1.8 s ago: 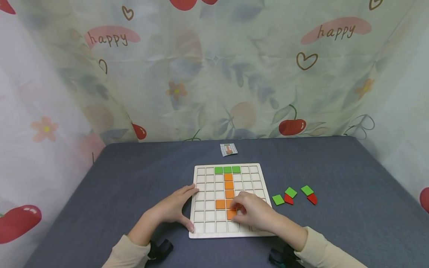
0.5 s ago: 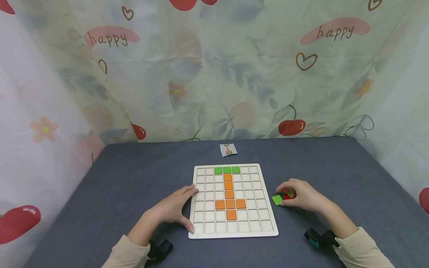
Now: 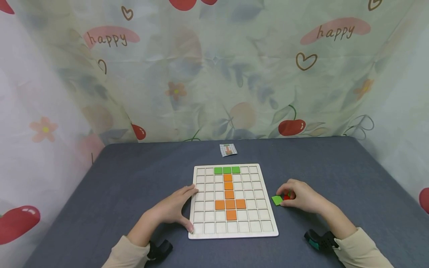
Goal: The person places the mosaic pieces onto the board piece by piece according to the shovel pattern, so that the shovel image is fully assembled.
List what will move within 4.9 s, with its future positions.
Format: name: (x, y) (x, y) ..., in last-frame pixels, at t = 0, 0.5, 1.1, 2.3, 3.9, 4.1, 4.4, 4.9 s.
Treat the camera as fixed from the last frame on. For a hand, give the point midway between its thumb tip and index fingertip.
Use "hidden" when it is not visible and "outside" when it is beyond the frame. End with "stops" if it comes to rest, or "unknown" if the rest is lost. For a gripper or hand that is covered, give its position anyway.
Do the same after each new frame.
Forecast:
green square tile: (277, 200) (278, 195) (274, 195) (256, 208) (243, 214) stops
right hand: (276, 198) (277, 194) (273, 194) (256, 206) (244, 213) (244, 212) (243, 212) (270, 192)

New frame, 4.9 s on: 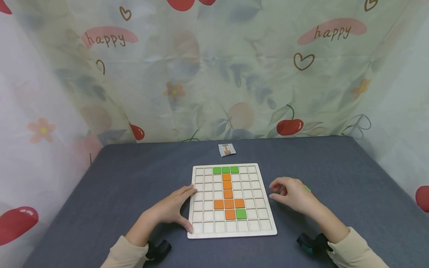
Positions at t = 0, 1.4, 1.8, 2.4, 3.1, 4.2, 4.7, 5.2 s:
green square tile: hidden (289, 192) (289, 189) (282, 189) (262, 198) (236, 211) (225, 215) (220, 215)
right hand: (268, 191) (286, 192) (286, 189) (280, 189) (262, 197) (236, 209) (226, 212) (222, 212)

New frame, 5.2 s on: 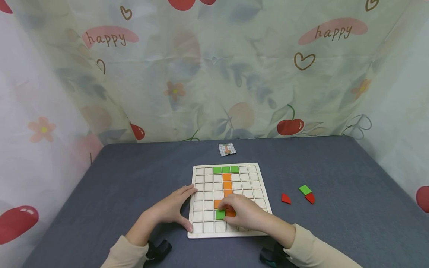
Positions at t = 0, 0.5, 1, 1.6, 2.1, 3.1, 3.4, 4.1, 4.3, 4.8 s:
green square tile: (305, 190) (305, 190) (305, 190) (304, 189) (304, 189) (293, 183) (281, 188) (268, 195) (262, 198) (253, 205)
right hand: (222, 211) (221, 211) (244, 194) (290, 181) (297, 187) (285, 182) (275, 185) (262, 195) (257, 198) (249, 204)

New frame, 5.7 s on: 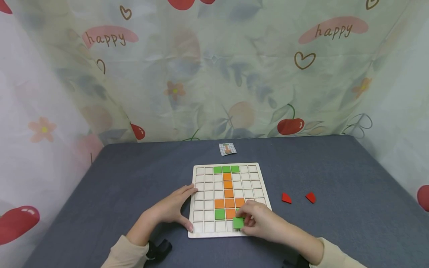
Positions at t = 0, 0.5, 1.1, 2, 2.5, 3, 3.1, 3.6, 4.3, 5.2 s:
red quarter-circle tile: (286, 198) (286, 198) (286, 198) (286, 198) (285, 196) (282, 193) (280, 193) (274, 194) (264, 201) (249, 222)
right hand: (239, 221) (235, 221) (234, 220) (277, 193) (279, 196) (275, 192) (274, 192) (267, 195) (260, 201) (246, 221)

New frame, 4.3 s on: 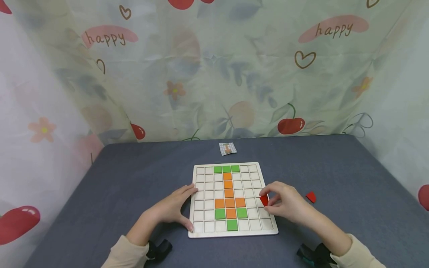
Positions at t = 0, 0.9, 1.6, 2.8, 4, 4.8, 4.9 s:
red quarter-circle tile: (264, 200) (249, 221) (244, 224) stops
red quarter-circle tile: (312, 197) (312, 197) (312, 197) hidden (309, 193) (292, 191) (289, 193)
right hand: (261, 200) (246, 221) (240, 223) (270, 190) (300, 191) (285, 186) (284, 187)

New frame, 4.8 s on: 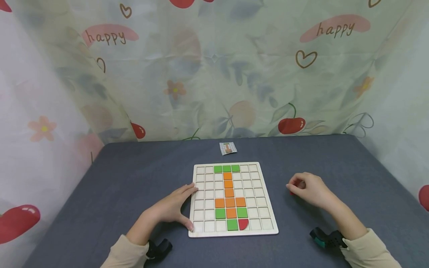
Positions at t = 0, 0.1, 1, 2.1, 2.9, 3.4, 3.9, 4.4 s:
red quarter-circle tile: (292, 191) (290, 193) (273, 196) (247, 204) (231, 220) (224, 224) stops
right hand: (285, 186) (284, 186) (267, 190) (247, 201) (230, 217) (223, 220) stops

